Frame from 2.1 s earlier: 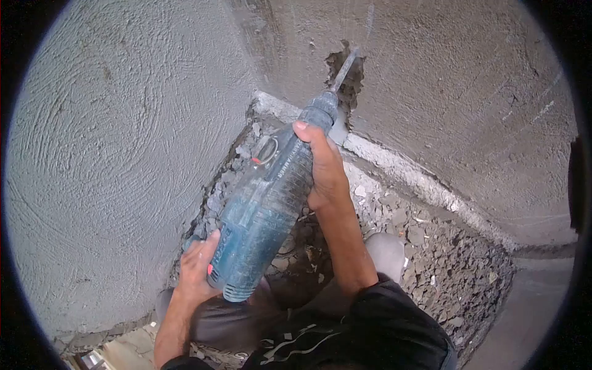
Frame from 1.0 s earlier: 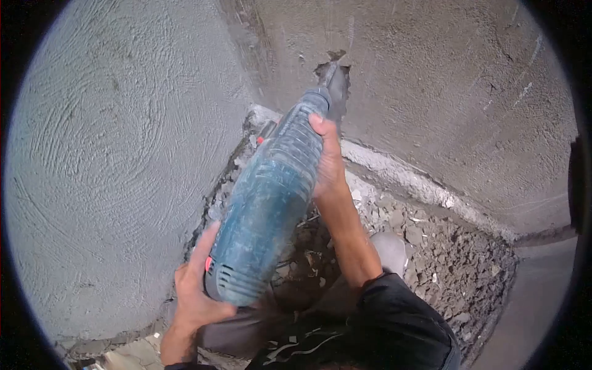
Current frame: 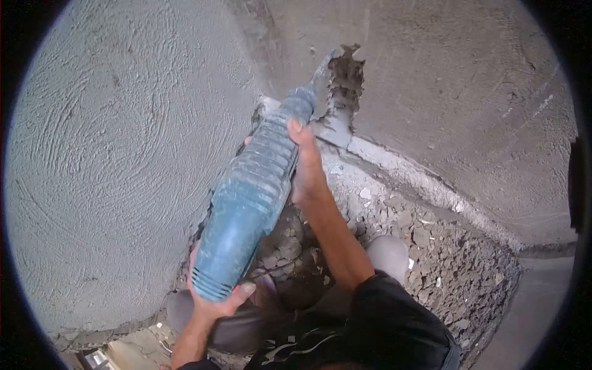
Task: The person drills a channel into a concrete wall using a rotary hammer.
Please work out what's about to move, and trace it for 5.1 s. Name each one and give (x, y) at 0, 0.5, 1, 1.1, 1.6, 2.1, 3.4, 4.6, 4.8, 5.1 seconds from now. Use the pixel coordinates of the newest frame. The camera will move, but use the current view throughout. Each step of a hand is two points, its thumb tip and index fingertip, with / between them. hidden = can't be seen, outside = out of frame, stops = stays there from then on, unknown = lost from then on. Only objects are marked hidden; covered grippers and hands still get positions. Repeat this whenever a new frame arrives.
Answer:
blue rotary hammer with chisel bit: (253, 187) (231, 177) (214, 154) (218, 155) (182, 119) (259, 217) (291, 201) (304, 197) (278, 223) (266, 225)
left hand: (250, 285)/(224, 245) (220, 280)/(205, 246) (192, 243)/(179, 215) (199, 245)/(186, 212) (146, 182)/(143, 161) (240, 288)/(218, 247) (278, 293)/(269, 261) (281, 290)/(250, 234) (269, 298)/(240, 262) (262, 296)/(228, 261)
right hand: (292, 117)/(279, 118) (270, 107)/(262, 110) (262, 88)/(256, 92) (267, 87)/(260, 90) (261, 50)/(246, 56) (295, 166)/(285, 164) (320, 148)/(311, 134) (350, 126)/(312, 126) (302, 173)/(285, 173) (286, 172)/(268, 176)

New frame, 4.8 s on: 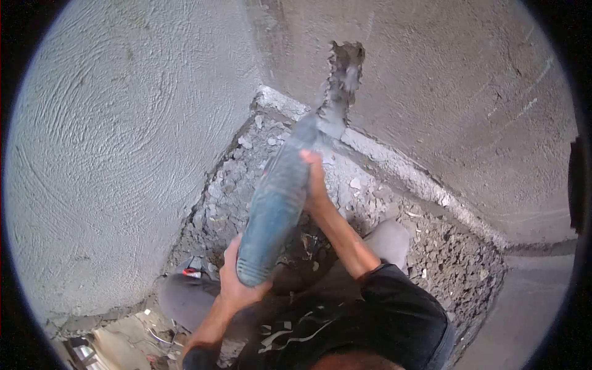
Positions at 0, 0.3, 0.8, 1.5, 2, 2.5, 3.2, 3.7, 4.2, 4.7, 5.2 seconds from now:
blue rotary hammer with chisel bit: (278, 198) (269, 197) (302, 176) (295, 158) (289, 159) (287, 209) (311, 169) (247, 127) (255, 180) (290, 168) (327, 174)
left hand: (267, 272)/(241, 234) (260, 270)/(229, 233) (268, 250)/(267, 224) (258, 241)/(245, 191) (236, 249)/(249, 181) (262, 273)/(262, 230) (280, 262)/(282, 207) (201, 198)/(194, 137) (219, 250)/(215, 199) (248, 241)/(248, 188) (293, 261)/(294, 198)
right hand: (303, 153)/(285, 154) (291, 149)/(272, 153) (339, 131)/(311, 120) (341, 106)/(312, 100) (349, 96)/(310, 87) (309, 168)/(289, 169) (341, 118)/(316, 115) (303, 71)/(270, 76) (288, 123)/(266, 127) (326, 118)/(301, 116) (365, 115)/(333, 114)

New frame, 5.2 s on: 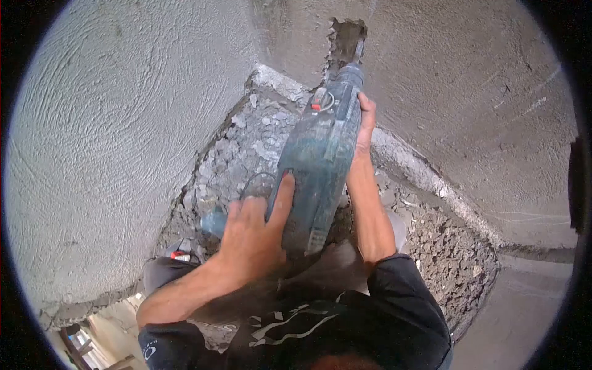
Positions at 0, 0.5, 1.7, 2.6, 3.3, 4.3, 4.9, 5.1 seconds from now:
blue rotary hammer with chisel bit: (320, 153) (318, 183) (365, 158) (308, 167) (374, 169) (289, 171) (293, 147) (284, 135)
left hand: (280, 247)/(282, 178) (294, 270)/(262, 214) (377, 259)/(334, 199) (298, 247)/(266, 202) (387, 253)/(352, 213) (295, 241)/(271, 211) (297, 238)/(262, 196) (278, 239)/(258, 205)
right hand: (364, 92)/(330, 89) (351, 116)/(318, 113) (368, 103)/(346, 106) (332, 114)/(312, 115) (375, 119)/(353, 123) (299, 128)/(310, 122) (310, 91)/(306, 89) (315, 76)/(303, 84)

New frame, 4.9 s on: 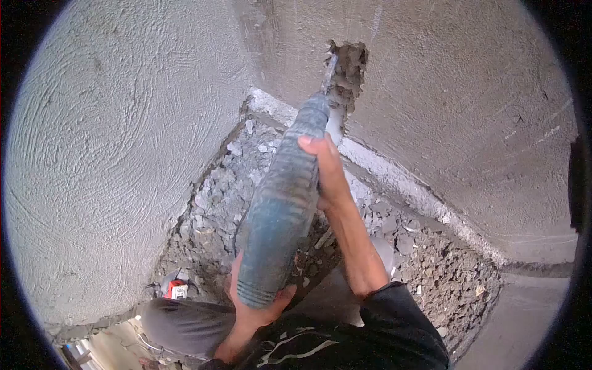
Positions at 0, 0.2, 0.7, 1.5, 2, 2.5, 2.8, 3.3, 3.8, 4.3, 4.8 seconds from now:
blue rotary hammer with chisel bit: (285, 201) (275, 186) (205, 129) (222, 193) (232, 186) (244, 212) (245, 216) (263, 212) (267, 180) (205, 142) (243, 193)
left hand: (291, 290)/(253, 251) (272, 289)/(251, 254) (166, 212)/(167, 173) (205, 290)/(204, 270) (218, 279)/(204, 242) (238, 295)/(213, 251) (247, 301)/(223, 264) (250, 297)/(232, 259) (256, 272)/(239, 227) (173, 209)/(169, 167) (235, 285)/(209, 236)
right hand: (303, 138)/(299, 131) (309, 120)/(295, 127) (255, 77)/(259, 85) (252, 139)/(257, 130) (267, 136)/(269, 129) (272, 154)/(266, 146) (275, 154)/(272, 147) (300, 149)/(287, 148) (297, 120)/(289, 118) (266, 78)/(256, 84) (281, 126)/(272, 127)

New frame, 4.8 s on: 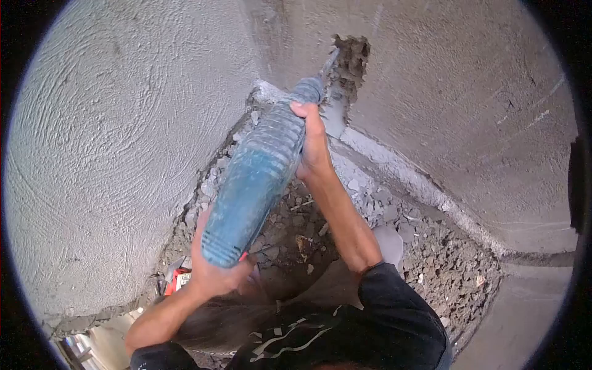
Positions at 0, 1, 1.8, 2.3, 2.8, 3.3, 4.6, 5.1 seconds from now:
blue rotary hammer with chisel bit: (259, 165) (220, 110) (218, 133) (203, 96) (203, 107) (231, 184) (250, 128) (245, 176)
left hand: (249, 256)/(225, 207) (192, 176)/(184, 134) (191, 212)/(187, 183) (167, 144)/(171, 127) (171, 153)/(175, 138) (213, 277)/(186, 220) (186, 219)/(177, 158) (207, 276)/(186, 221)
right hand: (295, 106)/(285, 108) (281, 58)/(271, 65) (256, 83)/(263, 84) (247, 54)/(254, 60) (248, 59)/(247, 67) (278, 123)/(253, 126) (320, 67)/(278, 63) (296, 115)/(260, 112)

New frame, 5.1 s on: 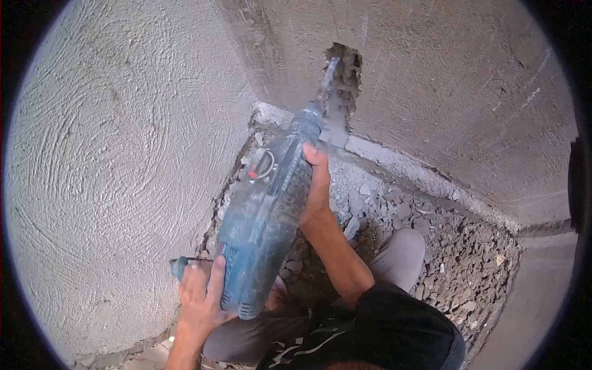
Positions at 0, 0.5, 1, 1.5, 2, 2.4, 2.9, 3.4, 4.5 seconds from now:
blue rotary hammer with chisel bit: (268, 208) (282, 191) (268, 174) (239, 137) (210, 129) (255, 218) (254, 194) (204, 155) (210, 127)
left hand: (244, 301)/(219, 256) (252, 287)/(229, 249) (215, 264)/(194, 225) (163, 227)/(140, 164) (156, 231)/(144, 118) (234, 298)/(218, 252) (235, 287)/(205, 233) (149, 242)/(128, 193) (153, 213)/(138, 138)
right hand: (307, 145)/(272, 146) (328, 128)/(292, 125) (325, 105)/(277, 107) (330, 64)/(275, 63) (337, 52)/(279, 43) (289, 157)/(261, 161) (296, 112)/(261, 121) (276, 68)/(235, 78) (295, 45)/(255, 53)

